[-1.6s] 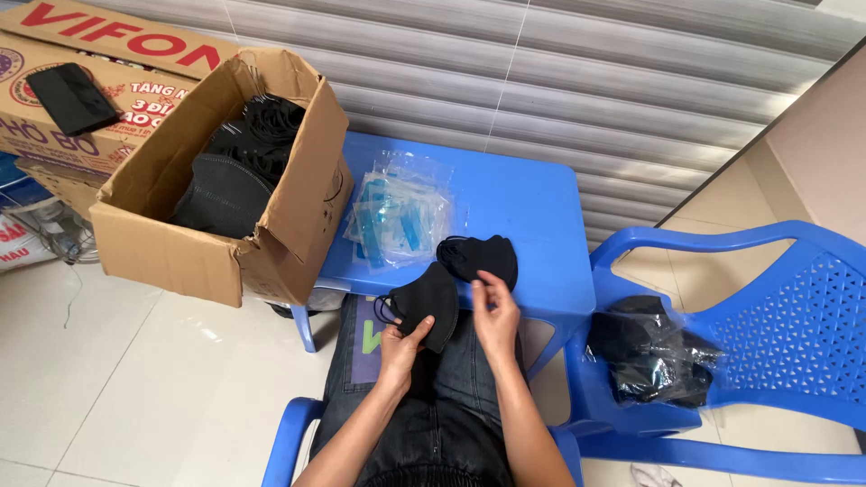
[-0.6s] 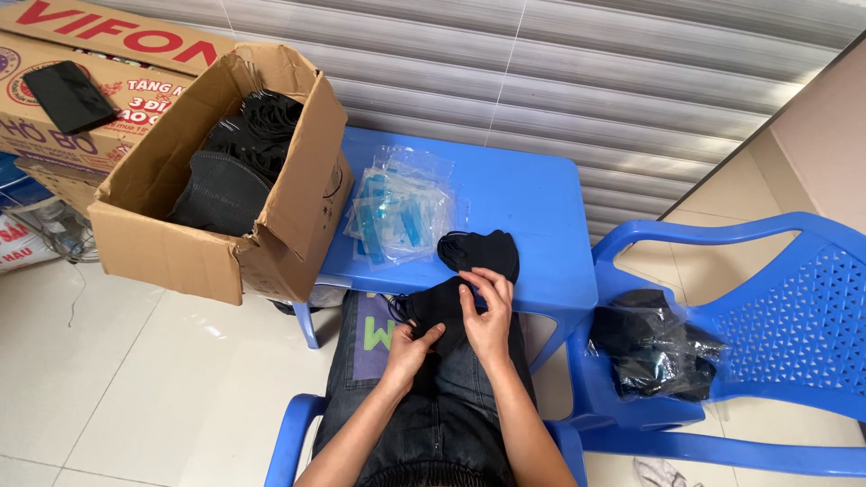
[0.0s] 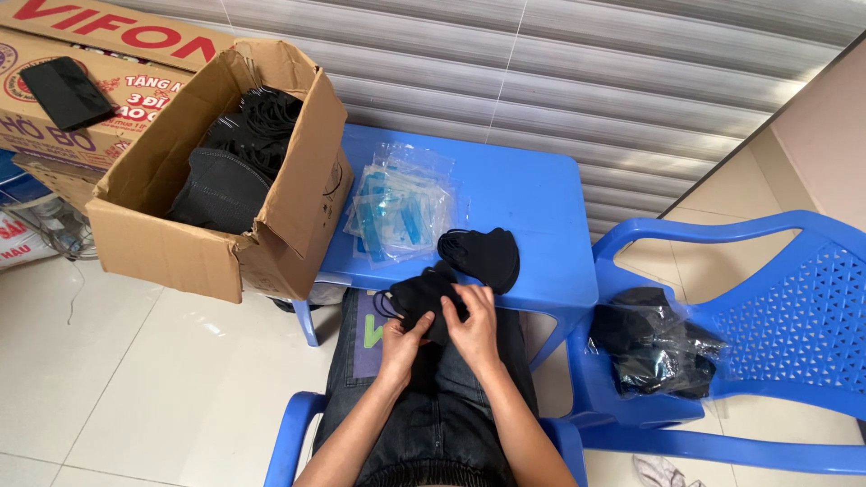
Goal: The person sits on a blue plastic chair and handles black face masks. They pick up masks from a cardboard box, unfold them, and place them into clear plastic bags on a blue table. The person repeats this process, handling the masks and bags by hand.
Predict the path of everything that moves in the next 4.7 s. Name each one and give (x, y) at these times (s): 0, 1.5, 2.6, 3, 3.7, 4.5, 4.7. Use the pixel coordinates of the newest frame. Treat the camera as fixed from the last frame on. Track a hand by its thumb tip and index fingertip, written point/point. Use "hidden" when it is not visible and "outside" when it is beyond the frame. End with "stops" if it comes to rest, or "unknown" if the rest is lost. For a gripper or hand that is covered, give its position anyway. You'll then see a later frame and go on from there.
black face mask: (432, 294) (487, 253) (493, 258) (493, 258) (493, 258) hidden hidden
black face mask: hidden (417, 293) (429, 296) (436, 298) (415, 293) (493, 248) (493, 251)
right hand: (444, 298)/(449, 287) (496, 269)/(510, 253) (447, 298)/(454, 274) (457, 296)/(462, 276) (437, 307)/(435, 299) (495, 268)/(496, 268) (499, 268)/(502, 268)

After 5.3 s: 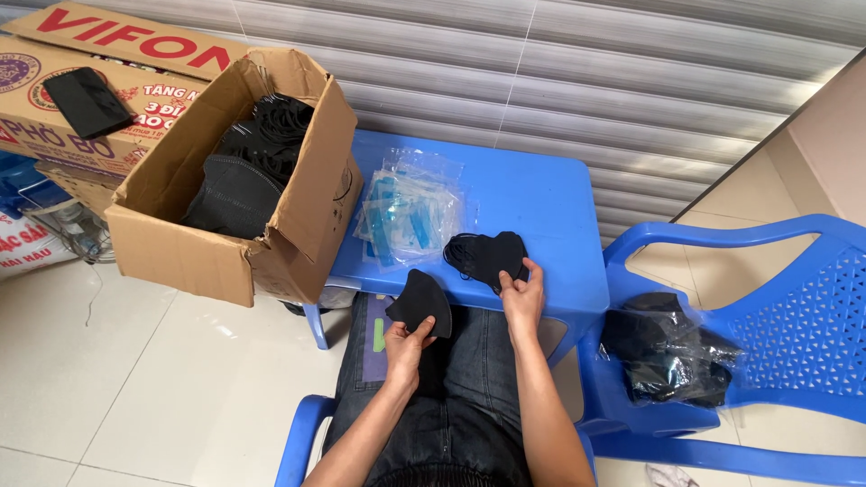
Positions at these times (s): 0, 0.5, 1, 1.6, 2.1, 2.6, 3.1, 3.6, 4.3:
black face mask: (422, 302) (422, 299) (431, 298) (429, 296) (465, 256) (494, 255) (498, 256) hidden hidden
left hand: (431, 319)/(424, 315) (427, 316)/(423, 316) (432, 316)/(418, 318) (431, 312)/(411, 327) (408, 307)/(396, 305) (409, 307)/(397, 303) (424, 303)/(417, 297) (477, 257)/(475, 206) (489, 263)/(504, 220)
right hand: (504, 274)/(523, 262) (503, 279)/(522, 263) (504, 277)/(525, 264) (442, 305)/(453, 293) (480, 266)/(487, 264) (507, 266)/(523, 259) (502, 262)/(530, 254) (495, 265)/(520, 237) (501, 267)/(511, 247)

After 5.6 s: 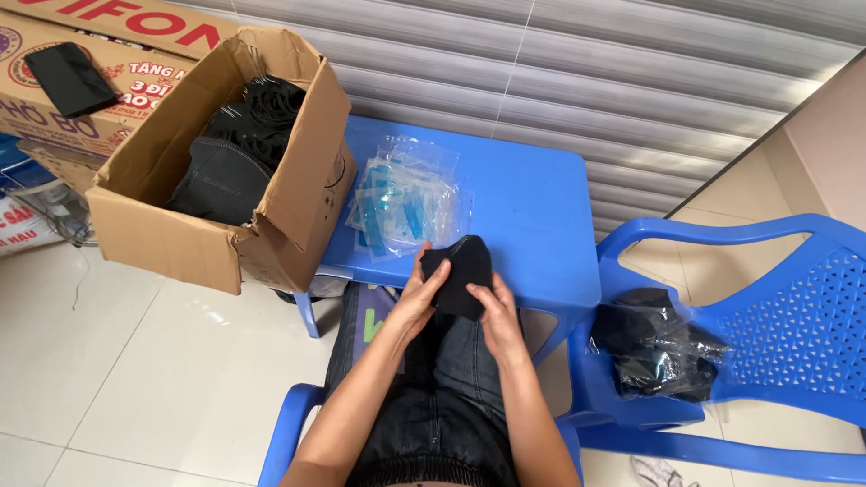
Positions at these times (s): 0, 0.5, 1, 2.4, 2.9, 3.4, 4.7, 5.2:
stack of black face masks: (459, 275) (448, 281) (488, 277) (456, 265) (468, 263) (460, 286) (455, 295) (454, 272)
clear plastic bag: hidden hidden (417, 213) (432, 229) (434, 236) (431, 259) (456, 297) (460, 265)
left hand: (453, 258)/(427, 240) (434, 254)/(454, 263) (425, 264)/(413, 243) (429, 262)/(428, 253) (434, 276)/(438, 255) (416, 268)/(415, 259) (432, 295)/(428, 275) (432, 268)/(433, 263)
right hand: (467, 284)/(474, 264) (451, 287)/(467, 269) (494, 284)/(505, 285) (451, 271)/(460, 252) (460, 264)/(469, 250) (461, 297)/(474, 266) (474, 277)/(466, 263) (452, 288)/(484, 254)

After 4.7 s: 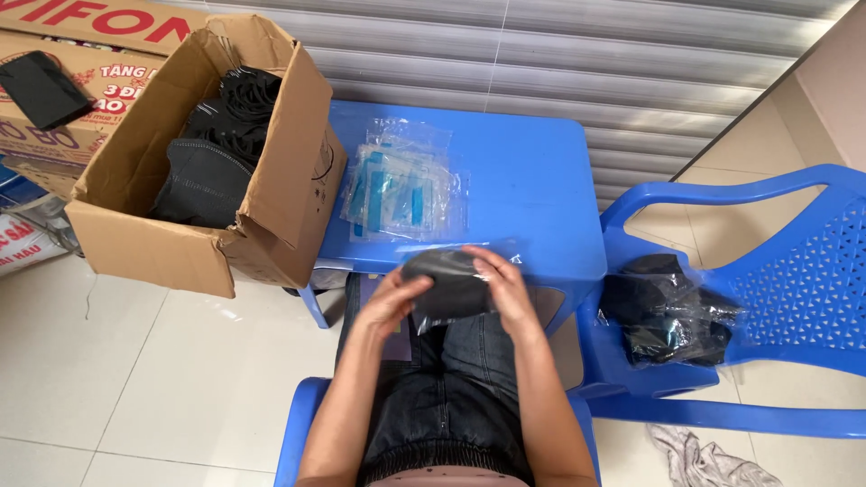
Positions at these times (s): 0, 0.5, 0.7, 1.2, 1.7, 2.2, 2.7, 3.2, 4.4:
stack of black face masks: (448, 284) (446, 259) (483, 227) (487, 232) (672, 277) (650, 307) (639, 308) (648, 306) (644, 298)
clear plastic bag: (456, 281) (458, 247) (489, 215) (491, 221) (688, 278) (665, 304) (654, 305) (660, 307) (653, 298)
left hand: (431, 281)/(426, 260) (430, 253)/(431, 247) (446, 249)/(427, 217) (465, 246)/(456, 220) (409, 288)/(409, 279) (414, 294)/(416, 285) (415, 295)/(417, 287) (415, 296)/(418, 288) (196, 169)/(198, 148)
right hand: (473, 259)/(464, 245) (451, 271)/(483, 233) (486, 247)/(515, 209) (484, 250)/(507, 221) (667, 271)/(691, 278) (631, 334)/(659, 336) (631, 338)/(693, 328) (597, 329)/(606, 303) (613, 309)/(636, 288)

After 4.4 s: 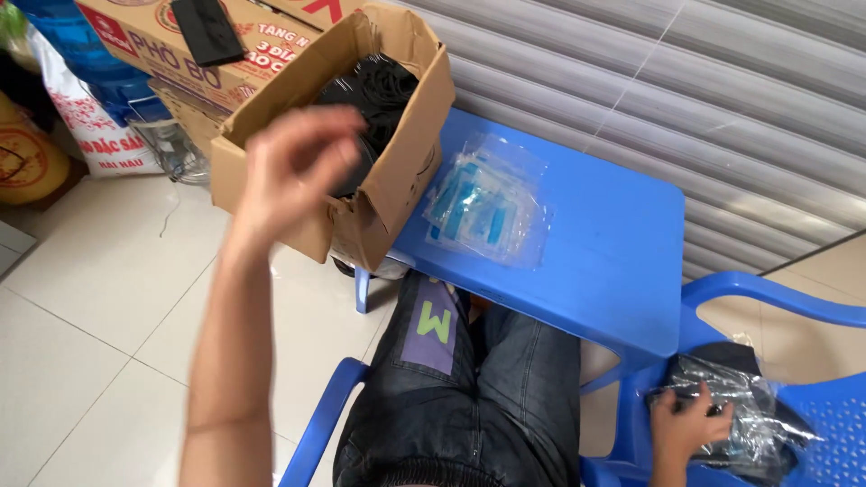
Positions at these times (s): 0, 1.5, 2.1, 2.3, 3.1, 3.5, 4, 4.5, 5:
stack of black face masks: (710, 395) (715, 415) stops
clear plastic bag: (721, 399) (729, 416) stops
stack of black face masks: (349, 165) (485, 158) (553, 275) (558, 271) (542, 263) (489, 281) (481, 281) (472, 286) (469, 290)
black face mask: hidden hidden hidden hidden hidden (511, 280) (509, 277) (536, 271) (573, 277)
left hand: (353, 146)/(359, 127) (463, 171)/(470, 139) (549, 290)/(572, 247) (549, 280)/(575, 246) (523, 311)/(495, 295) (489, 299)/(481, 290) (492, 298)/(479, 285) (491, 298)/(478, 285) (478, 309)/(471, 298)
right hand: (671, 394)/(703, 381) (573, 295)/(600, 261) (553, 287)/(583, 262) (557, 284)/(580, 264) (546, 280)/(563, 268) (513, 296)/(543, 272) (513, 299)/(517, 288) (543, 285)/(547, 281) (575, 294)/(596, 286)

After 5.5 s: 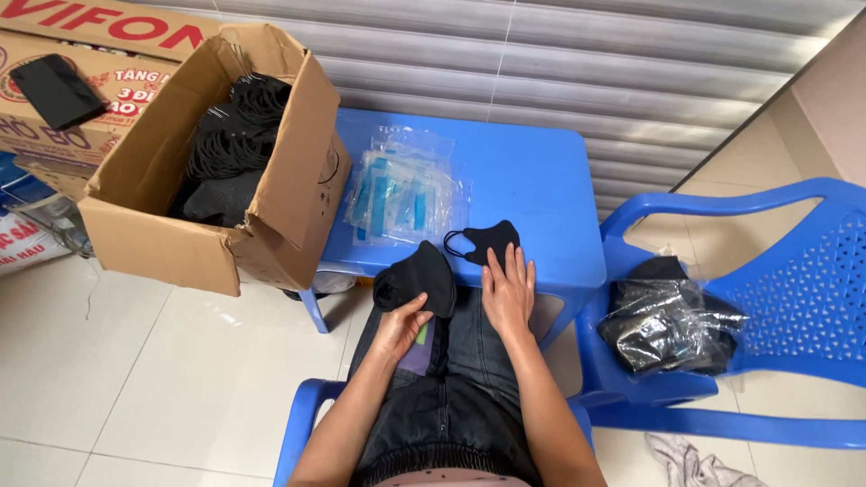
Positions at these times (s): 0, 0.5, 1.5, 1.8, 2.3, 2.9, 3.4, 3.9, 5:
black face mask: (425, 277) (428, 276) (423, 272) (424, 277) (496, 247) stops
right hand: (484, 267)/(489, 247) (485, 265)/(493, 244) (436, 299)/(430, 288) (449, 285)/(445, 282) (508, 261)/(522, 251) (505, 267)/(520, 249) (502, 271)/(513, 256) (450, 286)/(450, 263) (441, 295)/(439, 288)

